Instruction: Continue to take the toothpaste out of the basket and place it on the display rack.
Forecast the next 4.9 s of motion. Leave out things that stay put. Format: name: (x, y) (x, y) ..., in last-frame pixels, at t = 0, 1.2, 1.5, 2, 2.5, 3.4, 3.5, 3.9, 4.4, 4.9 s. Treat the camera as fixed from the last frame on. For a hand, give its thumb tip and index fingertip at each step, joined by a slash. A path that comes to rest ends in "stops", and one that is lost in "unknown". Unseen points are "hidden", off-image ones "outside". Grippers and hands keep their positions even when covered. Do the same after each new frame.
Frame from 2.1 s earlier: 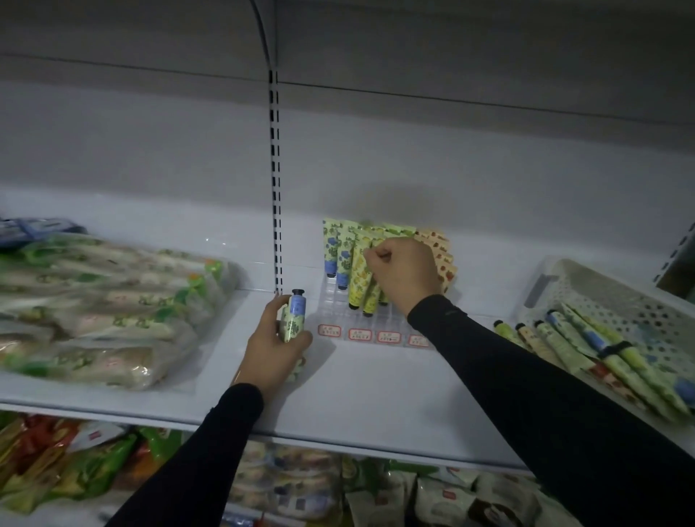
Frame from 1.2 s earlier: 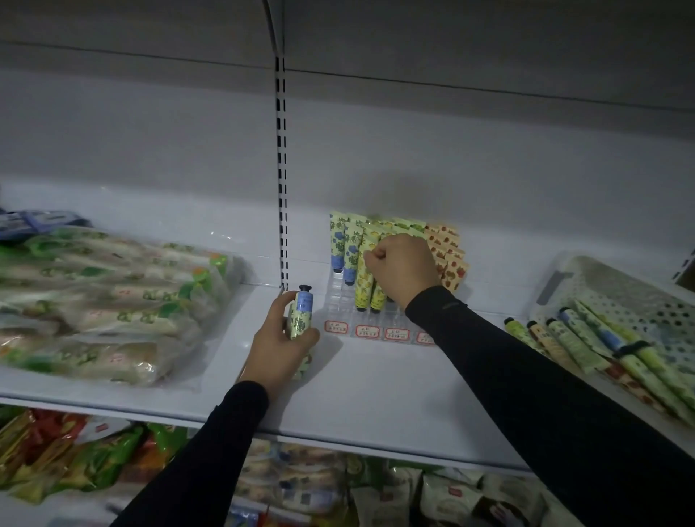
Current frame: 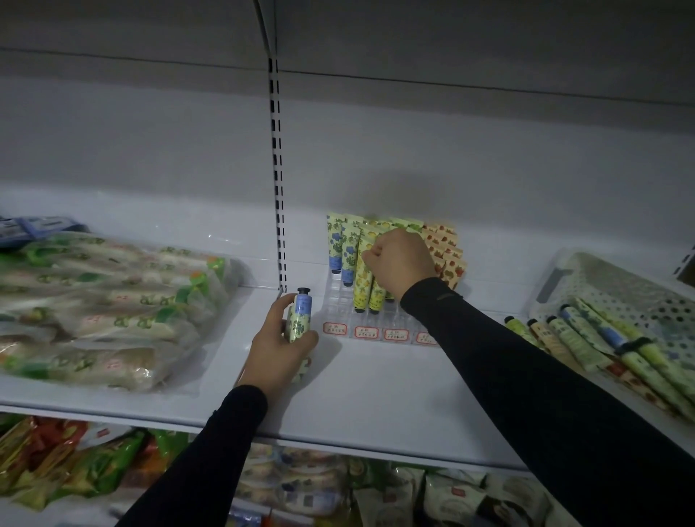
green and blue tube: (301, 316) (324, 315) (354, 321) (375, 331) (360, 321) (336, 247) (336, 248) (336, 255) stops
green and blue tube: hidden hidden (340, 367) (327, 339) (305, 333) (292, 342) stops
left hand: (313, 333)/(305, 296) (344, 337)/(328, 293) (380, 353)/(372, 309) (364, 337)/(354, 302) (326, 312)/(325, 295) (303, 320)/(304, 306) stops
right hand: (372, 245)/(386, 263) (368, 294)/(371, 293) (374, 306)/(373, 293) (390, 336)/(387, 331) (360, 308)/(356, 278) (346, 214)/(352, 230) (344, 215)/(351, 232) (345, 222)/(350, 236) (348, 224)/(352, 231) (348, 223)/(349, 229)

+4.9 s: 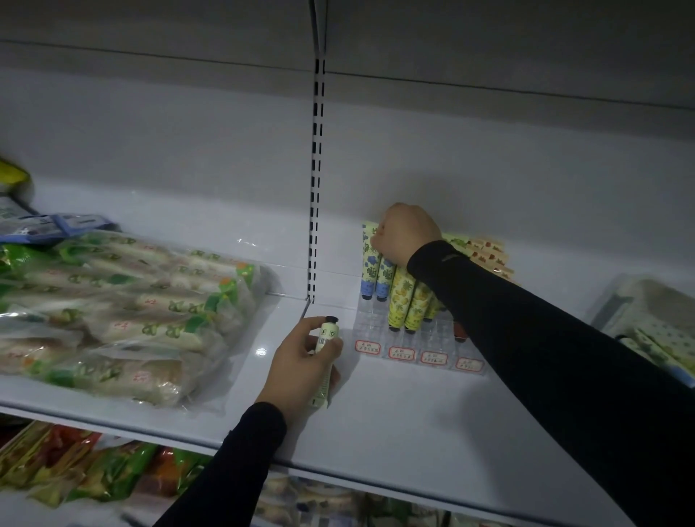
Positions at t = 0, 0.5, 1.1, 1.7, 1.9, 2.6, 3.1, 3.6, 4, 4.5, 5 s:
green and blue tube: (325, 361) (323, 360) (371, 341) (428, 324) (427, 321) (399, 251) (387, 272) (383, 282) stops
left hand: (338, 339)/(340, 322) (333, 345)/(340, 322) (372, 326)/(351, 317) (412, 336)/(415, 355) (411, 332)/(412, 361) (356, 373)/(334, 370) (357, 378)/(330, 378) stops
right hand: (387, 235)/(389, 241) (384, 218)/(399, 240) (399, 352)/(398, 330) (472, 308)/(469, 320) (471, 307)/(463, 311) (430, 217)/(435, 242) (397, 237)/(409, 260) (399, 250)/(402, 269) (400, 249)/(400, 259) (407, 250)/(402, 256) (399, 254)/(404, 261)

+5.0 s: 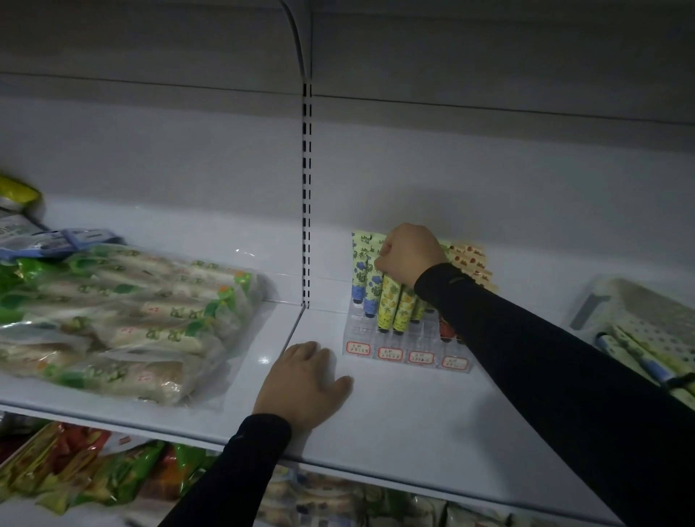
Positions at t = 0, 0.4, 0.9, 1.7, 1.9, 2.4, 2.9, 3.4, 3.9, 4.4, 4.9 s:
orange and red patterned tube: (602, 379) (602, 379) (602, 379) (602, 379) (604, 376) (570, 379) (557, 400) (556, 399) (555, 398) (546, 356) (494, 317)
light green patterned tube: hidden hidden hidden (590, 411) hidden hidden hidden hidden (498, 404) (425, 364) (383, 362)
yellow-green patterned tube: hidden hidden hidden (611, 382) (599, 371) (580, 397) (557, 428) (550, 409) (498, 400) (442, 389) (381, 377)
green and blue tube: (640, 362) (640, 362) (640, 362) (640, 362) (645, 358) (603, 367) (595, 390) (595, 379) (597, 387) stops
pale green tube: (632, 378) (632, 378) (632, 378) (632, 378) (630, 363) (604, 379) (599, 399) (608, 398) (613, 413) stops
left hand: (349, 377)/(324, 378) (347, 377)/(323, 380) (381, 377)/(356, 347) (594, 402)/(555, 384) (596, 395)/(579, 366) (566, 412)/(553, 402) (543, 429)/(533, 409) (540, 426)/(493, 387) (487, 410)/(469, 391) (423, 376)/(420, 334) (383, 361)/(388, 334)
right hand: (385, 260)/(390, 266) (394, 246)/(406, 260) (491, 329)/(491, 317) (601, 377)/(608, 388) (602, 394)/(603, 397) (576, 396)/(569, 389) (563, 394)/(553, 365) (542, 422)/(548, 407) (552, 396)/(551, 392) (554, 323)/(546, 338) (503, 288)/(501, 298)

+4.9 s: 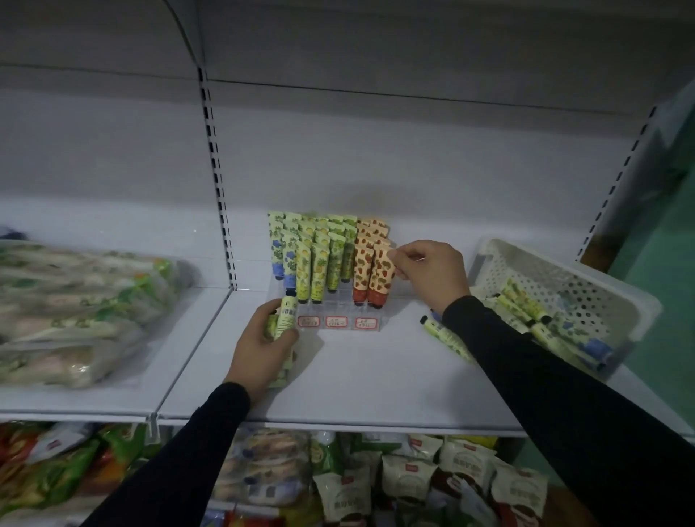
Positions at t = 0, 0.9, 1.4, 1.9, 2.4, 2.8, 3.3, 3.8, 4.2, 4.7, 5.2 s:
orange and red patterned tube: (381, 276) (362, 285) (361, 286) (361, 286) (363, 287) (358, 280) stops
light green patterned tube: (286, 323) (287, 323) (288, 322) (287, 322) (306, 321) (337, 340) (371, 301) (357, 308) (355, 262) (354, 211) (346, 231)
yellow-green patterned tube: (273, 331) (274, 333) (275, 332) (274, 334) (286, 338) (316, 345) (318, 340) (325, 332) (268, 328) (253, 257) (310, 228)
left hand: (295, 326)/(294, 300) (295, 328)/(295, 303) (297, 328)/(294, 300) (295, 329)/(294, 302) (318, 330)/(295, 290) (352, 327)/(342, 299) (356, 324)/(339, 294) (351, 338)/(342, 302) (289, 317)/(282, 301) (267, 256)/(263, 237) (317, 228)/(319, 211)
right hand: (391, 251)/(391, 260) (370, 261)/(371, 268) (365, 261)/(368, 268) (364, 262)/(368, 268) (369, 267)/(371, 276) (352, 332)/(342, 310) (368, 310)/(368, 297) (376, 290)/(370, 292) (372, 235)/(374, 248) (369, 182)/(368, 194) (358, 202)/(361, 216)

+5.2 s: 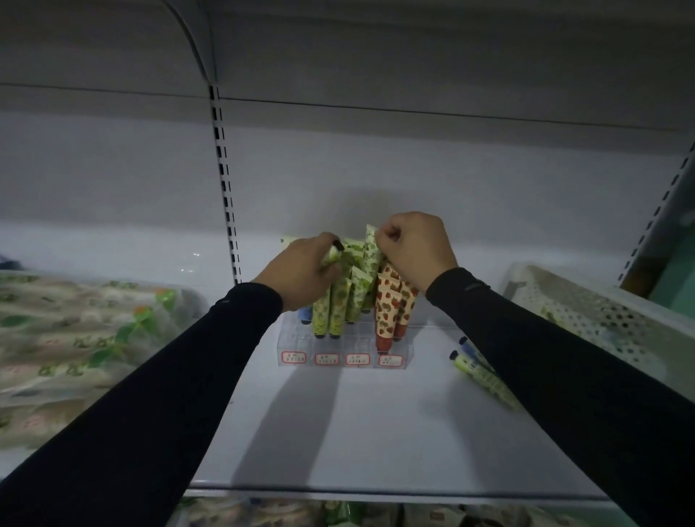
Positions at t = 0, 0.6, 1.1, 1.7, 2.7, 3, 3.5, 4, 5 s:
light green patterned tube: (370, 261) (368, 289) (367, 292) (367, 294) stops
yellow-green patterned tube: (330, 256) (337, 262) (323, 256) (319, 260) (314, 264) (313, 265) stops
left hand: (339, 257)/(339, 238) (345, 263)/(343, 250) (328, 259)/(328, 244) (326, 262)/(324, 241) (323, 269)/(320, 253) (322, 269)/(318, 255) (322, 273)/(321, 259) stops
right hand: (384, 229)/(386, 244) (375, 256)/(378, 271) (376, 263)/(380, 278) (378, 265)/(387, 280) (375, 263)/(387, 279) (375, 260)/(389, 276) (362, 262)/(379, 281) (356, 265)/(369, 278) (354, 263)/(376, 281)

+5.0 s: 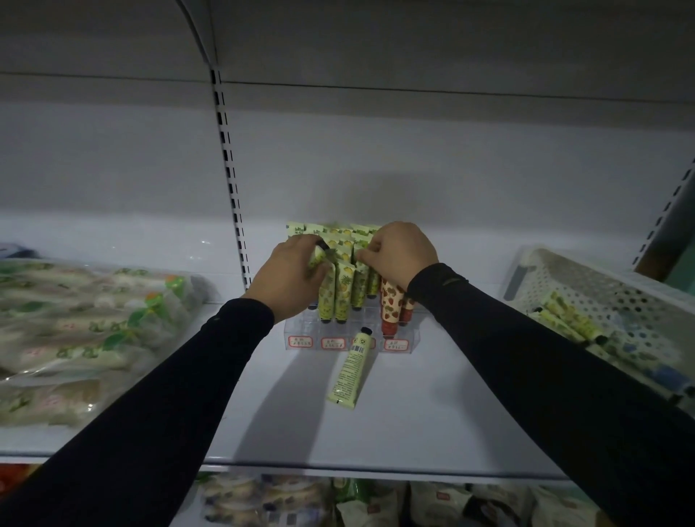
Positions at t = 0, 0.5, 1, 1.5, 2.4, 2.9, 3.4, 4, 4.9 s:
light green patterned tube: (352, 368) (349, 378) (345, 328) (397, 221) (373, 267) (373, 277) (373, 279) (373, 280) (375, 285)
yellow-green patterned tube: (318, 255) (303, 287) (293, 294) (298, 262) (350, 257) (349, 258) (348, 261) (347, 262) (331, 253)
left hand: (327, 258)/(327, 245) (318, 290)/(312, 271) (305, 296)/(299, 287) (312, 260)/(306, 251) (360, 266)/(365, 251) (357, 266)/(365, 248) (358, 268)/(363, 248) (359, 269)/(363, 248) (330, 222)/(326, 236)
right hand: (359, 248)/(382, 266) (360, 365)/(335, 357) (352, 336)/(333, 318) (409, 198)/(420, 226) (371, 233)/(382, 247) (372, 247)/(383, 250) (383, 246)/(392, 260) (377, 248)/(391, 257) (364, 240)/(363, 256)

